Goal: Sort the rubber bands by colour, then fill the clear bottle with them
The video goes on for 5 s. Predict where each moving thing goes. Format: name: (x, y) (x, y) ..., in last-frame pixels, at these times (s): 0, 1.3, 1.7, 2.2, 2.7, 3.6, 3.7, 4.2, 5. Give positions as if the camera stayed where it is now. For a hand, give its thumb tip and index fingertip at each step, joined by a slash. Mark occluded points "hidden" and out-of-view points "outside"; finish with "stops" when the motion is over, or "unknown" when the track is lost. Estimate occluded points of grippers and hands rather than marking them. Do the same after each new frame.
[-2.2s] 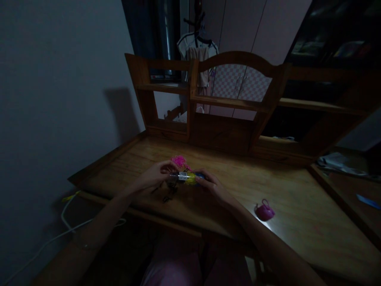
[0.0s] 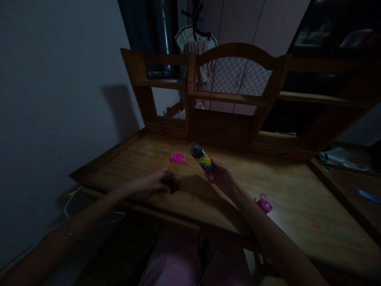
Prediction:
clear bottle: (201, 157) (195, 166) (195, 164) (195, 165) (195, 165) (195, 167) stops
left hand: (171, 191)/(177, 182) (183, 160)/(181, 153) (181, 154)/(182, 153) (183, 157)/(180, 153) (184, 157)/(183, 149) (185, 160)/(186, 150) (185, 159)/(187, 148) (183, 161)/(184, 150) (186, 167)/(191, 153)
right hand: (212, 160)/(207, 162) (203, 166)/(199, 165) (204, 165)/(201, 166) (203, 166)/(199, 166) stops

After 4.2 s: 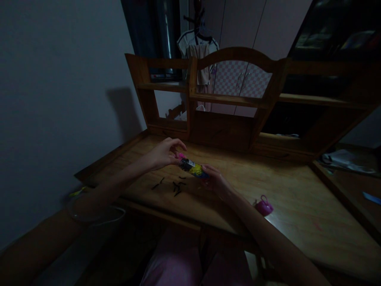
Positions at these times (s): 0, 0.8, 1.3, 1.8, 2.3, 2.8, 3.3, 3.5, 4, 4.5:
clear bottle: (195, 168) (195, 170) (205, 160) (206, 159) (204, 160) (203, 161) (203, 162) (203, 162) (203, 163) (195, 169)
bunch of black rubber bands: (177, 188) (177, 188) (177, 188) (177, 188) (179, 189) (178, 189) (180, 187) (180, 188) (175, 170) (178, 162)
left hand: (184, 162)/(185, 151) (187, 168)/(192, 155) (186, 162)/(187, 159) (200, 167)/(196, 168) (182, 184)/(182, 183) (176, 184)/(182, 185) (180, 190)/(181, 187) (180, 189)/(181, 188) (175, 174)/(176, 175) (178, 161)/(179, 162)
right hand: (203, 168)/(199, 168) (202, 169)/(199, 168) (212, 160)/(210, 164) (214, 160)/(210, 164) (213, 161)/(209, 165) (212, 161)/(208, 166) (211, 163)/(207, 166) (211, 162)/(207, 167) (211, 163)/(207, 166) (205, 168)/(201, 166)

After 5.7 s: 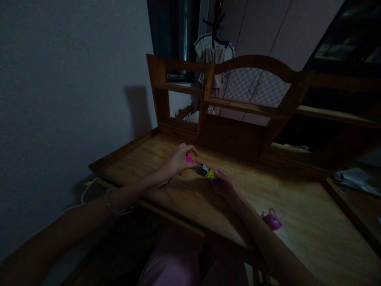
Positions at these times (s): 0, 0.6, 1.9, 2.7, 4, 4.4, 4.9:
left hand: (198, 166)/(196, 157) (183, 164)/(188, 159) unknown

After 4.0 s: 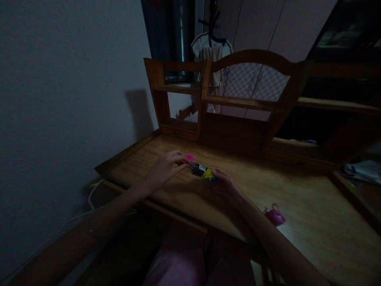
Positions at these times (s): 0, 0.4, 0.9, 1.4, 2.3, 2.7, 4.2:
clear bottle: (204, 172) (204, 171) (204, 173) (203, 178) (214, 165) (216, 167) (202, 159)
left hand: (190, 166)/(192, 165) (192, 164)/(194, 162) (193, 164)/(189, 157) (199, 176)/(197, 168) (186, 153)/(184, 151) (188, 167)/(184, 150) (188, 158)/(190, 159)
right hand: (213, 172)/(209, 171) (213, 171)/(209, 171) (212, 172)/(207, 172) (210, 176)/(205, 174) (222, 163)/(217, 167) (224, 163)/(222, 166) (207, 157)/(207, 157)

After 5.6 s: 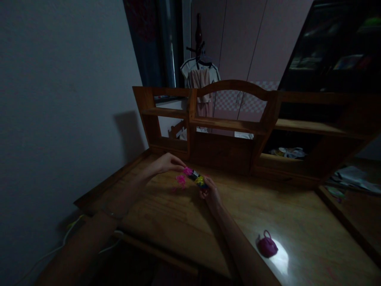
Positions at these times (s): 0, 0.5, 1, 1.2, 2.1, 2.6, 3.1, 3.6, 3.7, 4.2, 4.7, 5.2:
clear bottle: (197, 178) (196, 180) (195, 183) (193, 180) (225, 169) (220, 171) (219, 171) (217, 172) (215, 173) (198, 181) (201, 178) (203, 178)
bunch of pink rubber bands: (187, 171) (180, 183) (180, 183) (180, 183) hidden hidden (184, 183) (185, 187) (185, 187) (181, 175) (189, 172) (193, 171)
left hand: (185, 170)/(187, 168) (187, 174)/(183, 167) (189, 181)/(188, 173) (185, 177)/(185, 173) (207, 178)/(208, 177) unknown
right hand: (204, 179)/(203, 178) (203, 180)/(202, 179) (201, 180)/(198, 179) (201, 180)/(199, 179) (230, 173)/(225, 173) (226, 174)/(221, 175) (226, 174)/(220, 176) (223, 174)/(218, 175) (221, 174)/(217, 176) (206, 180)/(205, 180) (209, 178)/(206, 178) (210, 177)/(208, 176)

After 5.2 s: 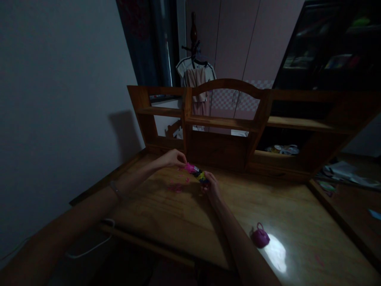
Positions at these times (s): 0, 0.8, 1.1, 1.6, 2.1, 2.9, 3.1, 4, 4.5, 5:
clear bottle: (199, 175) (197, 175) (200, 172) (212, 169) (209, 169) (209, 169) (207, 170) (200, 175) (197, 177) (199, 173)
bunch of pink rubber bands: (188, 168) (189, 170) (196, 166) (210, 162) (207, 162) (207, 163) (204, 164) (193, 168) (193, 171) (195, 167)
left hand: (187, 167)/(187, 165) (184, 170)/(186, 167) (182, 164)/(183, 162) (189, 178)/(189, 182) (180, 195)/(184, 184) (185, 191)/(185, 191) (184, 183)/(183, 183) (190, 163)/(191, 163) (191, 169)/(191, 160) (190, 163)/(191, 160)
right hand: (205, 173)/(203, 173) (203, 174)/(201, 173) (207, 172)/(206, 173) (217, 171)/(213, 173) (215, 171)/(211, 173) (215, 171)/(212, 174) (213, 171)/(211, 173) (205, 173)/(204, 174) (202, 174)/(201, 175) (207, 173)/(205, 175)

